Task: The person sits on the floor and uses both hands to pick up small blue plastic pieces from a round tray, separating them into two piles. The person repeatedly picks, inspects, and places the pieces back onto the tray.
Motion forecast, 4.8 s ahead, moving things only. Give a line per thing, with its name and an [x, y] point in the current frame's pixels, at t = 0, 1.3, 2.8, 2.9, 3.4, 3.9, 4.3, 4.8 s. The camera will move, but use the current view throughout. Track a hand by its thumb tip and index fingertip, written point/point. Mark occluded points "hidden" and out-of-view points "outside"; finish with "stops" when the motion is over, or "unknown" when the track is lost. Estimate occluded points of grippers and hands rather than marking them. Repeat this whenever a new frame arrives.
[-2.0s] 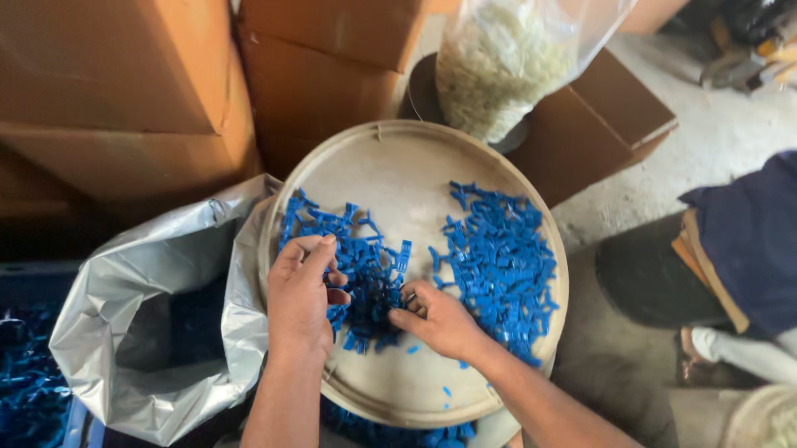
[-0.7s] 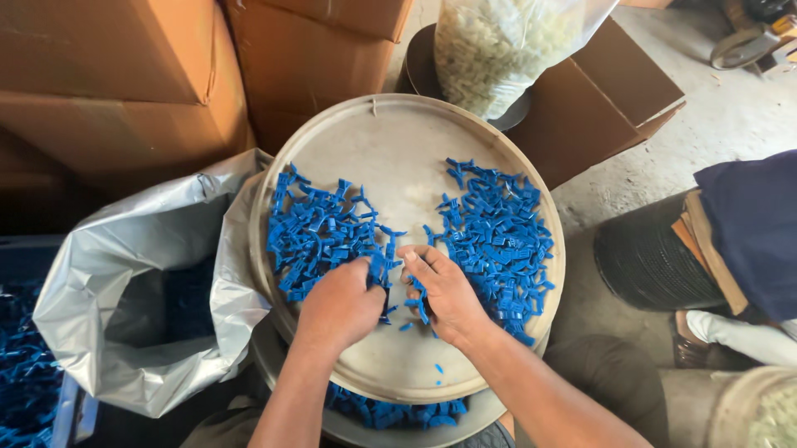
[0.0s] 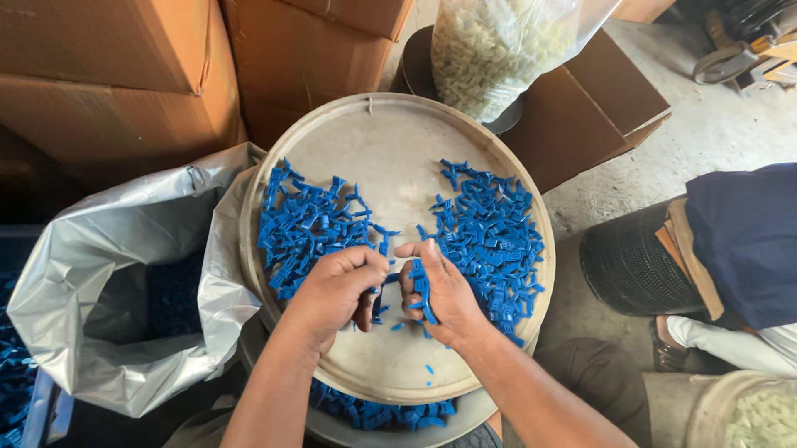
handful of blue plastic pieces: [376, 296] [393, 283] [309, 268] [307, 273] [342, 270] [348, 276] [389, 280] [379, 262]
left hand: [381, 270]/[385, 278] [418, 283]/[405, 295] [317, 237]/[309, 228] [318, 238]/[307, 228] [357, 234]/[353, 244] [357, 237]/[354, 240] [408, 298]/[393, 292] [394, 253]/[393, 260]
right hand: [429, 244]/[403, 256] [430, 242]/[407, 262] [438, 259]/[436, 238] [416, 260]/[400, 244] [422, 259]/[415, 251] [395, 291]/[398, 282] [411, 291]/[408, 280] [413, 268]/[397, 262]

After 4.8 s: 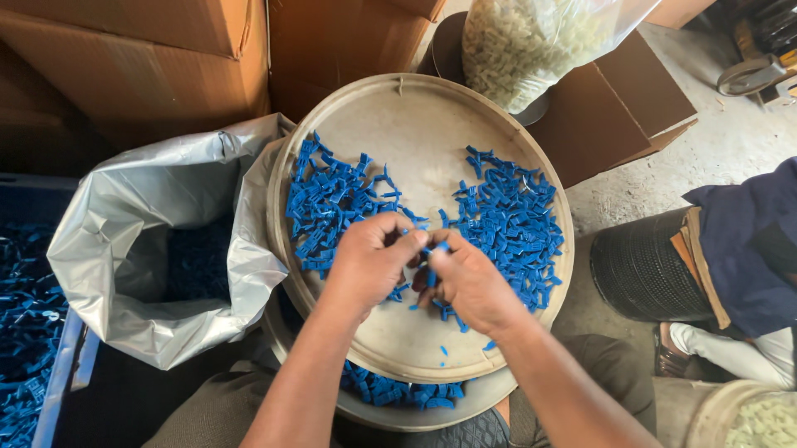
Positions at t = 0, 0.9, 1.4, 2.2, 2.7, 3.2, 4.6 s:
handful of blue plastic pieces: [406, 243] [363, 238] [387, 257] [402, 253] [387, 241] [399, 266] [399, 266]
small bunch of blue plastic pieces: hidden hidden [438, 256] [436, 259] [433, 280] [451, 256] [455, 255]
left hand: [423, 235]/[420, 242] [376, 207]/[373, 213] [402, 275]/[388, 258] [403, 223]/[403, 247] [389, 209]/[398, 224] [413, 228]/[424, 247] [409, 237]/[413, 253]
right hand: [439, 252]/[422, 245] [422, 278]/[416, 270] [429, 262]/[425, 249] [454, 232]/[427, 240] [436, 271]/[428, 239] [474, 237]/[458, 224] [442, 269]/[446, 241]

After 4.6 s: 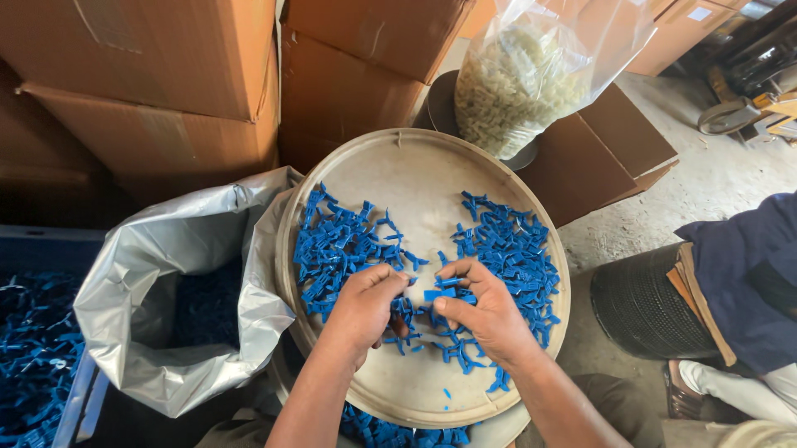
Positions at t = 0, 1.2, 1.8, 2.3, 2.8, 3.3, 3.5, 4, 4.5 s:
handful of blue plastic pieces: [396, 305] [351, 279] [341, 284] [321, 277] [382, 299] [363, 285] [375, 296] [411, 291] [372, 283]
left hand: [404, 276]/[408, 291] [346, 244]/[342, 239] [341, 237]/[341, 239] [312, 231]/[314, 236] [382, 243]/[394, 266] [356, 236]/[362, 249] [388, 250]/[387, 259] [430, 284]/[415, 294] [375, 252]/[373, 245]
right hand: [436, 306]/[439, 279] [434, 321]/[427, 304] [450, 296]/[449, 286] [460, 288]/[458, 285] [448, 274]/[450, 256] [421, 323]/[410, 316] [430, 314]/[425, 306] [438, 303]/[447, 305] [422, 303]/[421, 290]

